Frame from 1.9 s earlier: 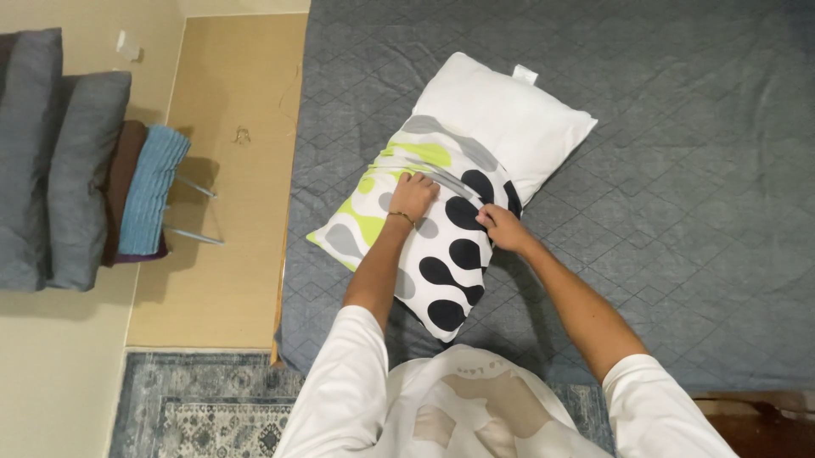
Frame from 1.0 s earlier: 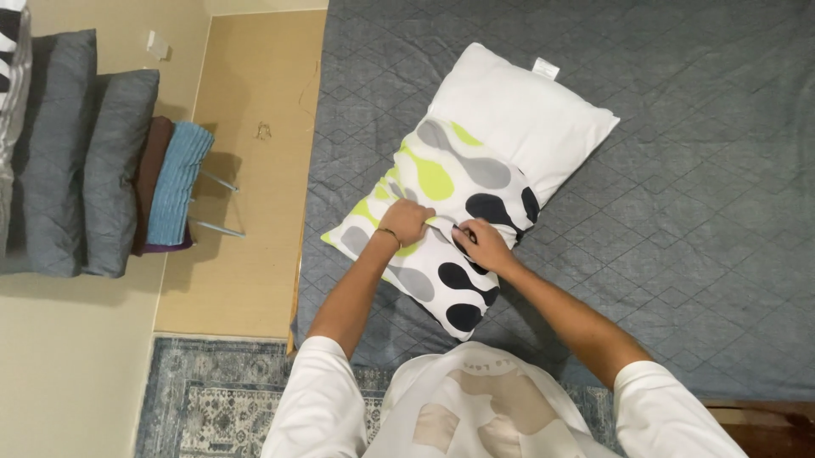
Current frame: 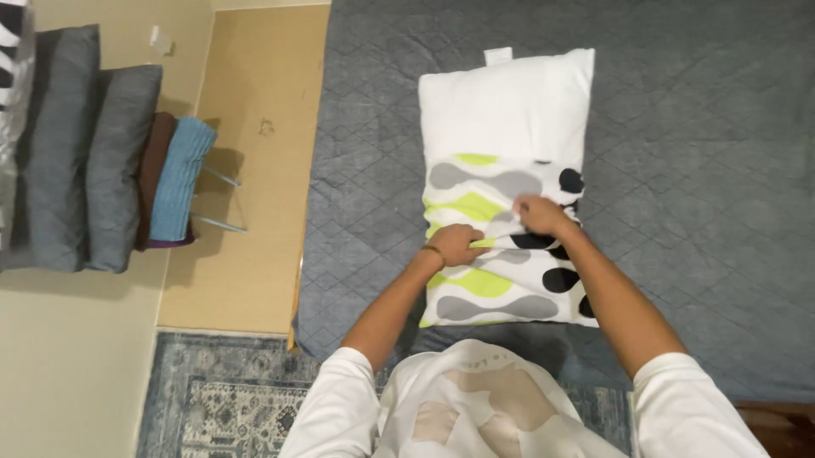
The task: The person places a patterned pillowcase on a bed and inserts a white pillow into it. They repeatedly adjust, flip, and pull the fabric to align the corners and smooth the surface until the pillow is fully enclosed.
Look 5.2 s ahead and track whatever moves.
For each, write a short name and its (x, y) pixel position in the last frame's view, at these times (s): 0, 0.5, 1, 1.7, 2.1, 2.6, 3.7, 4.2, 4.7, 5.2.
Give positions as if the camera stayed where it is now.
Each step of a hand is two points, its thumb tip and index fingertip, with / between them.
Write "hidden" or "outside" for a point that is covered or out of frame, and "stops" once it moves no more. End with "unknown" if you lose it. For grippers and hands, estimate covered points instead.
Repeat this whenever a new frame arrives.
white pillow: (506, 117) (507, 128) (500, 134) (491, 145) (486, 144) (489, 142) (474, 119) (461, 122) (445, 137) (452, 142)
patterned pillowcase: (504, 242) (508, 253) (513, 259) (520, 267) (516, 267) (514, 267) (486, 267) (474, 270) (471, 297) (473, 304)
left hand: (484, 247)/(480, 238) (466, 231)/(471, 231) (472, 254)/(469, 240) (468, 260)/(464, 260) (462, 254)/(457, 252) (506, 270)/(499, 243) (468, 238)/(457, 216) (470, 250)/(462, 229) (471, 290)/(470, 284) (470, 287)/(465, 280)
right hand: (519, 209)/(515, 209) (523, 236)/(518, 235) (505, 254)/(501, 254) (493, 264)/(494, 260) (505, 258)/(493, 247) (567, 238)/(559, 234) (480, 221)/(479, 217) (496, 244)/(498, 245) (488, 240)/(480, 230) (499, 255)/(499, 256)

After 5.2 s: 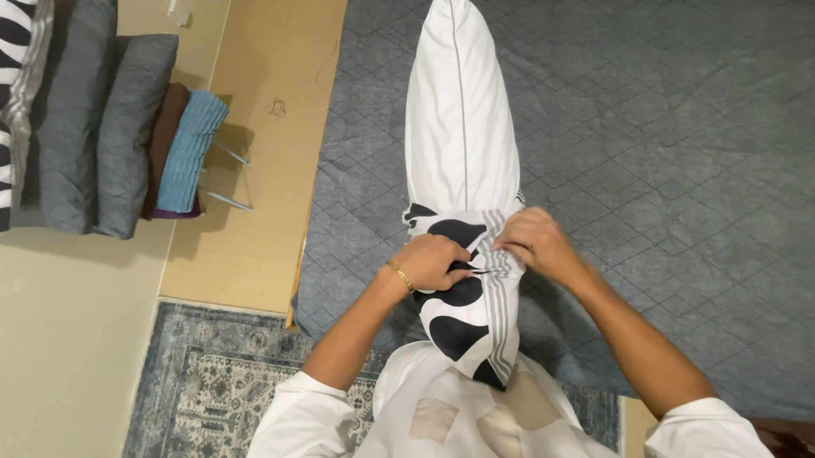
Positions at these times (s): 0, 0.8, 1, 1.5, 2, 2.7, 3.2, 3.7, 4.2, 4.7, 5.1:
white pillow: (461, 127) (458, 125) (441, 126) (420, 118) (479, 24) (514, 56) (511, 63) (512, 68) (513, 67) (513, 68) (519, 64)
patterned pillowcase: (469, 290) (468, 296) (457, 295) (427, 275) (471, 176) (503, 174) (505, 182) (504, 187) stops
left hand: (468, 273)/(463, 266) (482, 232)/(465, 198) (472, 209)/(432, 182) (425, 175)/(409, 164) (427, 76)/(420, 70) (444, 192)/(444, 197) (451, 241)/(449, 241) (418, 250)/(413, 253) (422, 280)/(418, 282) (504, 251)/(506, 242) (520, 259)/(526, 252)
right hand: (499, 244)/(499, 245) (483, 284)/(478, 286) (473, 283)/(465, 283) (475, 232)/(473, 239) (521, 119)/(515, 129) (501, 194)/(498, 184) (476, 230)/(477, 224) (478, 251)/(480, 247) (475, 272)/(475, 254) (540, 237)/(539, 229) (541, 265)/(541, 260)

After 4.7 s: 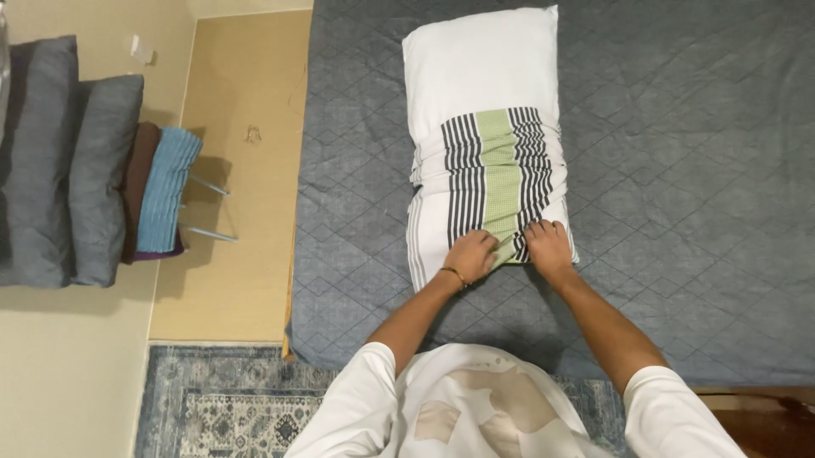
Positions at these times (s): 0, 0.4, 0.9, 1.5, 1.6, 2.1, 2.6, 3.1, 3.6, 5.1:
white pillow: (481, 71) (487, 67) (492, 74) (498, 79) (499, 78) (496, 80) (489, 77) (478, 80) (473, 80) (464, 83)
patterned pillowcase: (489, 191) (487, 192) (487, 195) (494, 212) (494, 213) (494, 215) (493, 213) (490, 214) stops
left hand: (494, 252)/(495, 243) (511, 258)/(517, 250) (514, 262)/(516, 256) (517, 307)/(518, 305) (522, 301)/(517, 300) (463, 241)/(463, 229) (451, 221)/(448, 213) (435, 248)/(440, 243) (413, 225)/(417, 228) (426, 259)/(427, 242)
right hand: (528, 234)/(526, 227) (533, 262)/(532, 257) (559, 277)/(564, 282) (544, 277)/(536, 260) (538, 275)/(534, 267) (543, 277)/(538, 278) (477, 243)/(477, 236) (454, 259)/(456, 256) (449, 244)/(450, 233) (442, 270)/(442, 270)

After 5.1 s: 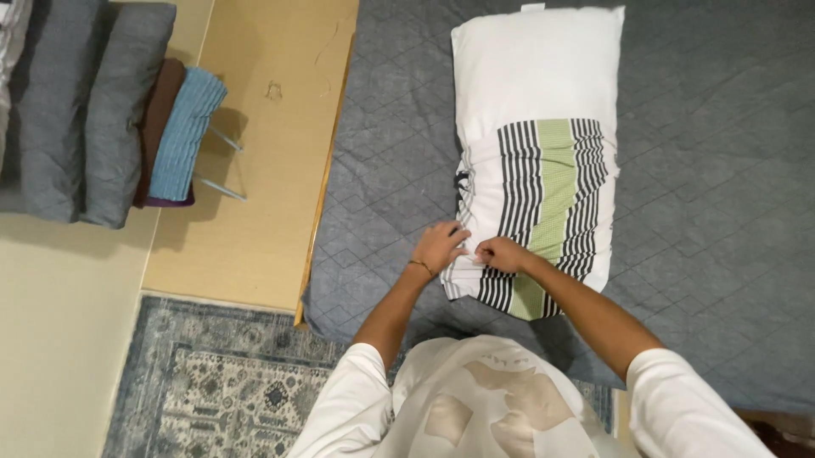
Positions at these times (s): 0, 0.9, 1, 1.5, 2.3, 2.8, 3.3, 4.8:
white pillow: (537, 74) (550, 69) (550, 71) (572, 73) (606, 78) (613, 93) (602, 96) (548, 95)
patterned pillowcase: (535, 216) (529, 216) (527, 216) (535, 217) (567, 219) (566, 232) (562, 235) (536, 233)
left hand: (464, 248)/(466, 232) (480, 221)/(476, 219) (520, 235)/(515, 229) (573, 242)/(573, 235) (631, 254)/(630, 253) (623, 259)/(613, 261) (619, 302)/(607, 300) (477, 265)/(475, 252)
right hand: (480, 261)/(478, 262) (573, 239)/(573, 234) (574, 239)/(574, 237) (621, 255)/(618, 252) (628, 244)/(620, 238) (631, 280)/(621, 281) (603, 272)/(600, 265) (498, 236)/(497, 235)

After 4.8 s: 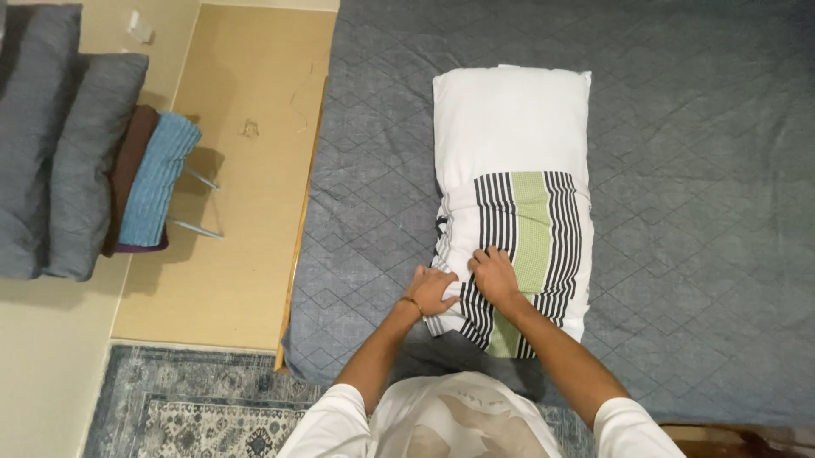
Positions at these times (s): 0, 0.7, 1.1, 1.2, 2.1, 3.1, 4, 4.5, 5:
white pillow: (512, 130) (503, 127) (503, 126) (502, 127) (512, 128) (533, 142) (525, 137) (510, 93) (476, 137)
patterned pillowcase: (512, 261) (510, 260) (510, 260) (509, 261) (512, 262) (519, 273) (500, 268) (558, 244) (501, 264)
left hand: (457, 296)/(454, 282) (451, 287)/(448, 286) (446, 260)/(450, 248) (447, 259)/(452, 254) (474, 258)/(472, 247) (525, 276)/(514, 260) (510, 241)/(501, 239) (481, 210)/(485, 210) (440, 255)/(425, 242)
right hand: (475, 266)/(474, 264) (465, 251)/(461, 251) (460, 268)/(456, 264) (460, 264)/(458, 263) (518, 249)/(517, 252) (584, 259)/(575, 260) (576, 230)/(572, 227) (502, 207)/(496, 207) (485, 253)/(480, 240)

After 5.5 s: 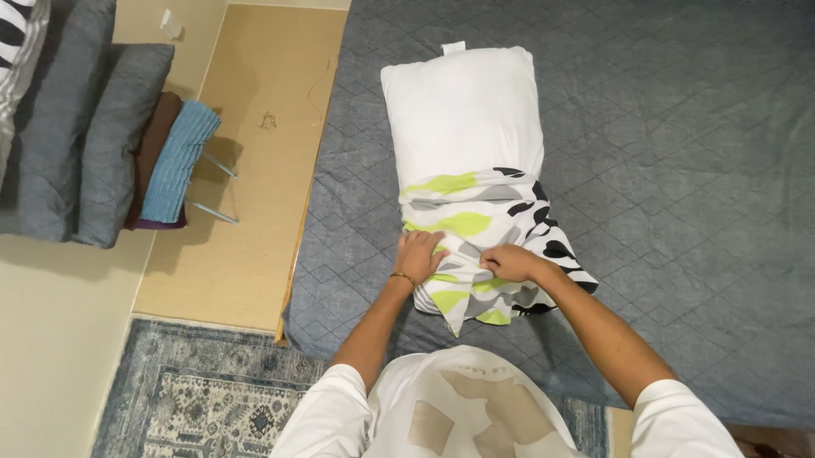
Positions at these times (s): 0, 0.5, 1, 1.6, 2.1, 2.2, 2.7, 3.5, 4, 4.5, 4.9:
white pillow: (465, 120) (466, 129) (466, 134) (464, 134) (457, 133) (455, 132) (458, 124) (472, 130) (475, 140) (474, 151) (527, 77)
patterned pillowcase: (486, 247) (491, 253) (493, 258) (489, 262) (498, 257) (496, 256) (456, 259) (464, 257) (465, 266) (439, 279) (454, 239)
left hand: (445, 249)/(441, 243) (451, 267)/(449, 265) (436, 266)/(432, 262) (408, 259)/(413, 253) (432, 264)/(440, 257) (426, 262)/(435, 257) (376, 246)/(380, 238) (481, 252)/(484, 243) (499, 273)/(505, 270) (434, 265)/(441, 254) (413, 195)/(413, 181)
right hand: (486, 263)/(483, 265) (483, 241)/(474, 239) (477, 269)/(471, 247) (454, 259)/(454, 249) (425, 206)/(444, 207) (428, 194)/(443, 199) (433, 170)/(433, 171) (510, 241)/(507, 240) (536, 227)/(533, 228) (503, 193)/(508, 208) (510, 118)/(511, 130)

